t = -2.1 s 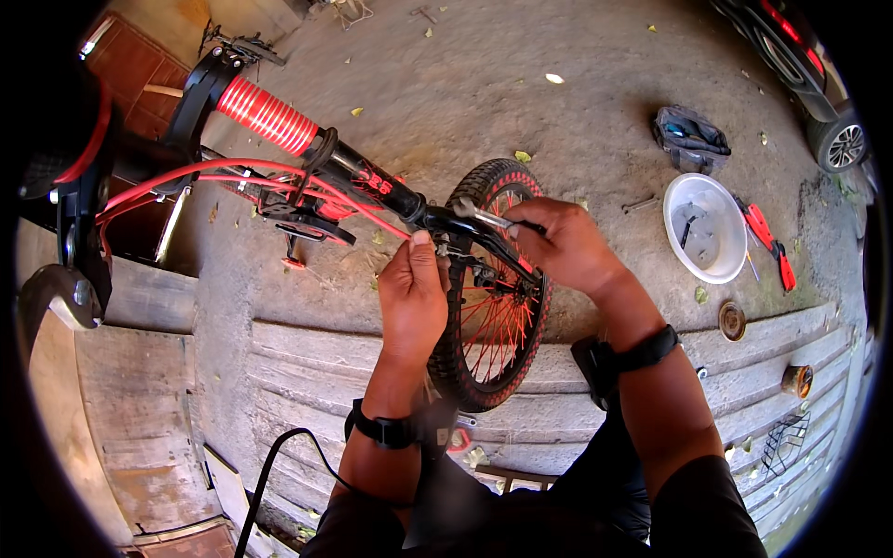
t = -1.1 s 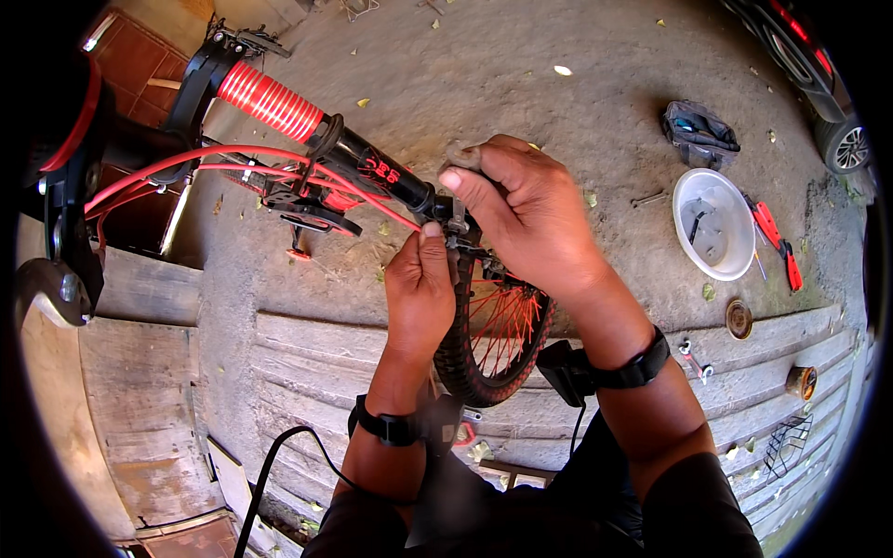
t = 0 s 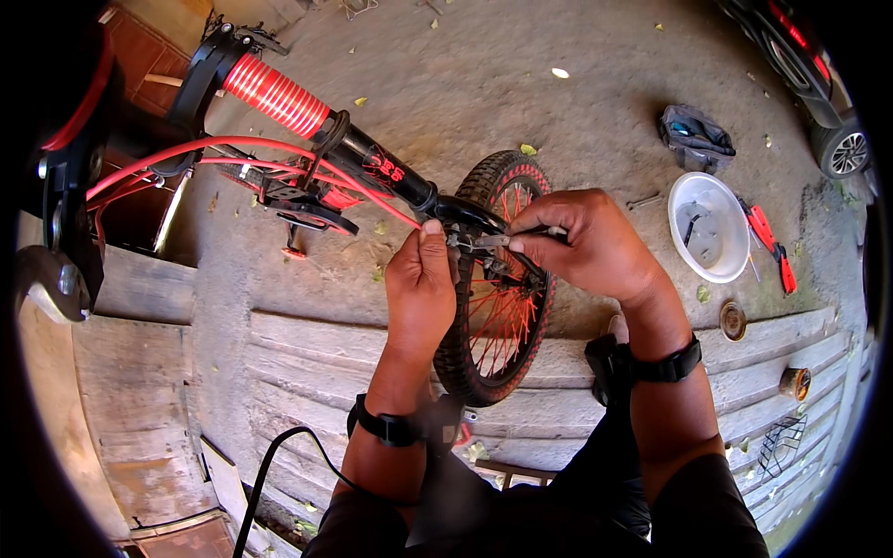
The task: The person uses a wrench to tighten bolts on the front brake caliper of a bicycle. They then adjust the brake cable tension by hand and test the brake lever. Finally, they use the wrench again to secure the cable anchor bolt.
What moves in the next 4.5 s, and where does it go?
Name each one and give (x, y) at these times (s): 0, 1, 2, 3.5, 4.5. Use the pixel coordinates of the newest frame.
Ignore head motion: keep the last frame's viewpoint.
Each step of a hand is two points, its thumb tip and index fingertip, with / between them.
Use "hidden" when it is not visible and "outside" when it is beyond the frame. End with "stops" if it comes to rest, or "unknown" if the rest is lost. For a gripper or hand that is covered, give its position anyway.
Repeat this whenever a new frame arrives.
silver open-ended wrench: (511, 239) (474, 194) (505, 234) (451, 201) (507, 225)
right hand: (517, 237)/(519, 230) (472, 178)/(493, 172) (538, 241)/(532, 234) (445, 192)/(460, 178) (530, 227)/(530, 222)

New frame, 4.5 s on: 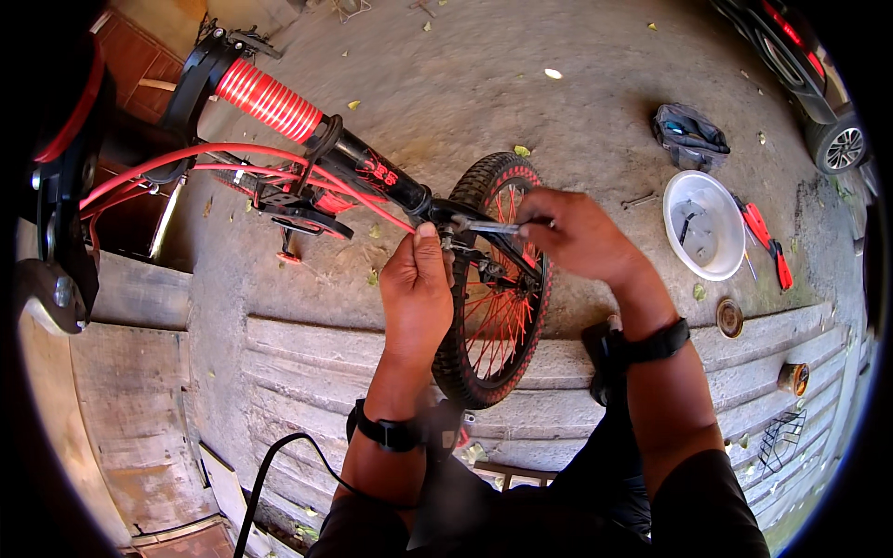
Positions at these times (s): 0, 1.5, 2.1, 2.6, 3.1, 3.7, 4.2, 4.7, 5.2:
silver open-ended wrench: (502, 227) (506, 235) (507, 211) (484, 195) (459, 198) (506, 236) (482, 221) (498, 165) (502, 186)
right hand: (526, 229)/(526, 224) (538, 242)/(538, 237) (530, 211)/(528, 206) (489, 176)/(503, 178) (454, 195)/(468, 186) (538, 242)/(542, 234) (502, 223)/(503, 217) (521, 183)/(518, 173) (510, 167)/(521, 188)

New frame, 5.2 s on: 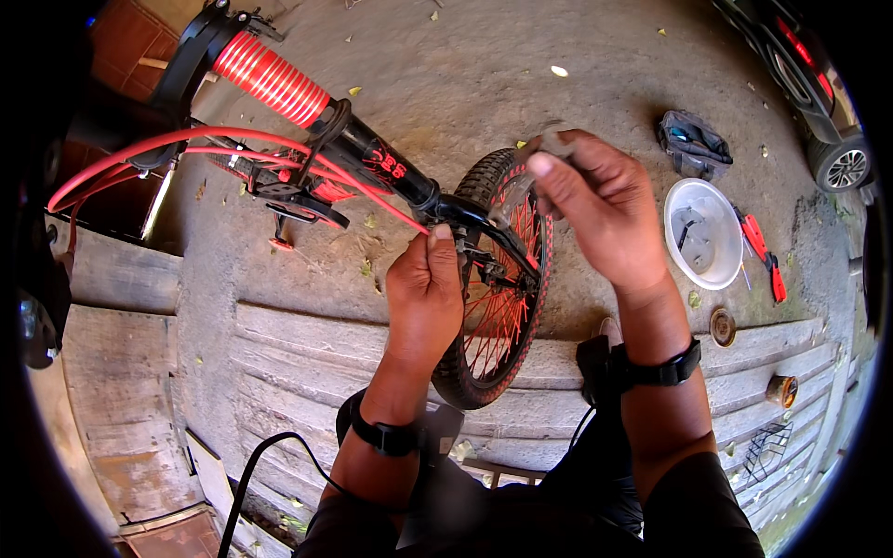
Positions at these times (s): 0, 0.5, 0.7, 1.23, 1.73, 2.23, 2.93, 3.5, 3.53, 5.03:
silver open-ended wrench: (519, 186) (456, 195) (443, 198) (468, 200) (489, 220) (526, 240) (483, 215) (478, 191) (482, 183) (504, 227)
left hand: (444, 227)/(456, 259) (440, 233)/(456, 254) (436, 229)/(456, 241) (440, 229)/(457, 256) (447, 228)/(464, 253) (449, 229)/(461, 259) (427, 221)/(448, 251) (437, 227)/(453, 255) (437, 227)/(453, 255) (439, 226)/(460, 249)
right hand: (529, 167)/(539, 189) (448, 202)/(461, 189) (442, 215)/(449, 194) (468, 202)/(475, 185) (502, 225)/(497, 213) (560, 252)/(548, 241) (516, 215)/(511, 212) (495, 185)/(489, 172) (502, 185)/(498, 172) (506, 231)/(511, 227)

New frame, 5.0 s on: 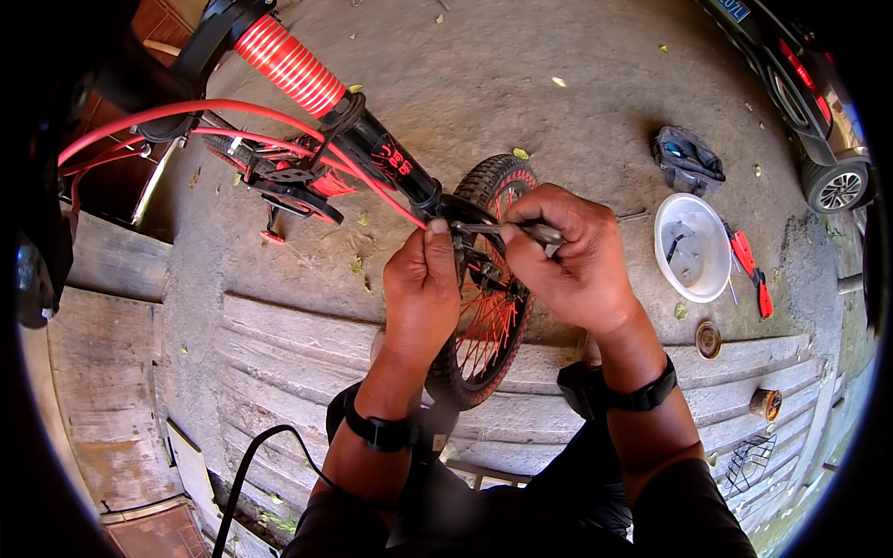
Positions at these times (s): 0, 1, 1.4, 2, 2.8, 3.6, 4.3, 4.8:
silver open-ended wrench: (505, 229) (516, 198) (527, 196) (483, 201) (506, 235) (497, 240) (504, 226) (478, 210)
right hand: (507, 232)/(513, 229) (527, 206)/(528, 200) (530, 184)/(532, 179) (475, 203)/(493, 187) (518, 237)/(531, 238) (513, 252)/(510, 242) (508, 247)/(501, 244) (453, 224)/(455, 237)

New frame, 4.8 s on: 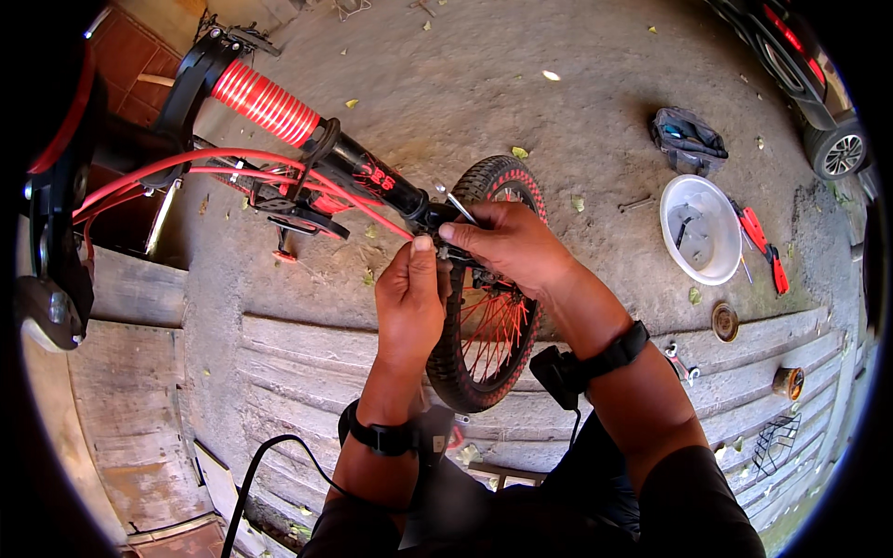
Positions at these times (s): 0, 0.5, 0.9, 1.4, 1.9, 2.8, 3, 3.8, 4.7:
silver open-ended wrench: (467, 215) (468, 214) (467, 215) (468, 214) (467, 212) (467, 214) (469, 215) (369, 287) (419, 267)
left hand: (423, 238)/(443, 267) (438, 251)/(443, 273) (436, 256)/(443, 278) (431, 253)/(445, 267) (420, 243)/(429, 245) (426, 247)/(426, 261) (423, 245)/(426, 257) (342, 275)/(365, 266) (424, 272)/(428, 258)
right hand: (443, 231)/(448, 243) (445, 235)/(446, 244) (439, 235)/(442, 243) (443, 236)/(443, 243) (444, 235)/(444, 240) (442, 233)/(444, 242) (445, 230)/(445, 240) (437, 301)/(446, 283) (456, 260)/(453, 235)

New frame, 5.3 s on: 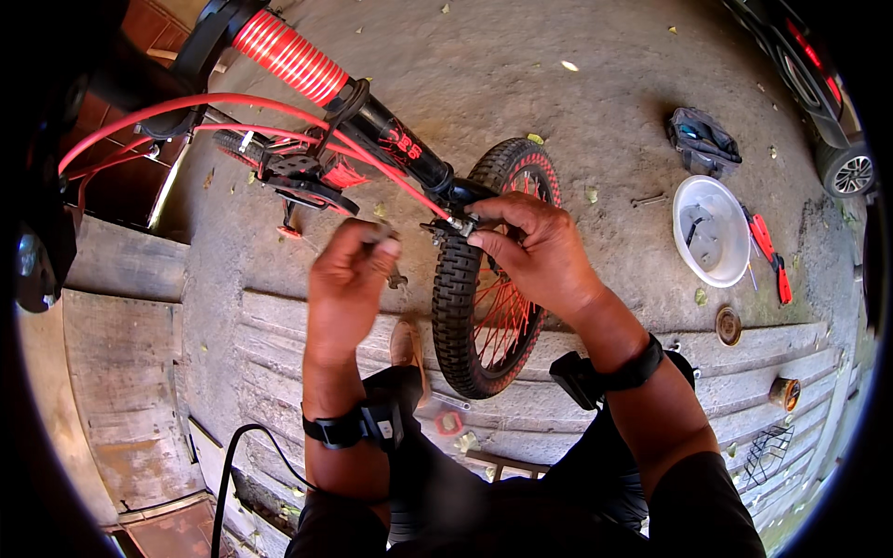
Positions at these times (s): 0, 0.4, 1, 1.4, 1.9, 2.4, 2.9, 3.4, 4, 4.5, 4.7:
silver open-ended wrench: (389, 255) (387, 231) (414, 245) (423, 250) (424, 253) (423, 255) (424, 256) (428, 257) (421, 284) (402, 242) (406, 241)
left hand: (388, 244)/(386, 238) (361, 225)/(355, 216) (397, 240)/(395, 241) (411, 249)/(410, 265) (411, 254)/(408, 271) (412, 257)/(403, 275) (415, 263)/(403, 282) (420, 264)/(407, 279) (416, 303)/(421, 319) (402, 253)/(414, 275) (408, 252)/(417, 270)
right hand: (475, 241)/(474, 215) (477, 240)/(475, 215) (477, 241)/(474, 213) (477, 240)/(470, 212) (473, 245)/(467, 220) (469, 244)/(466, 222) (468, 241)/(467, 218) (471, 237)/(460, 213) (452, 230)/(458, 207) (467, 237)/(473, 215) (468, 236)/(473, 217)

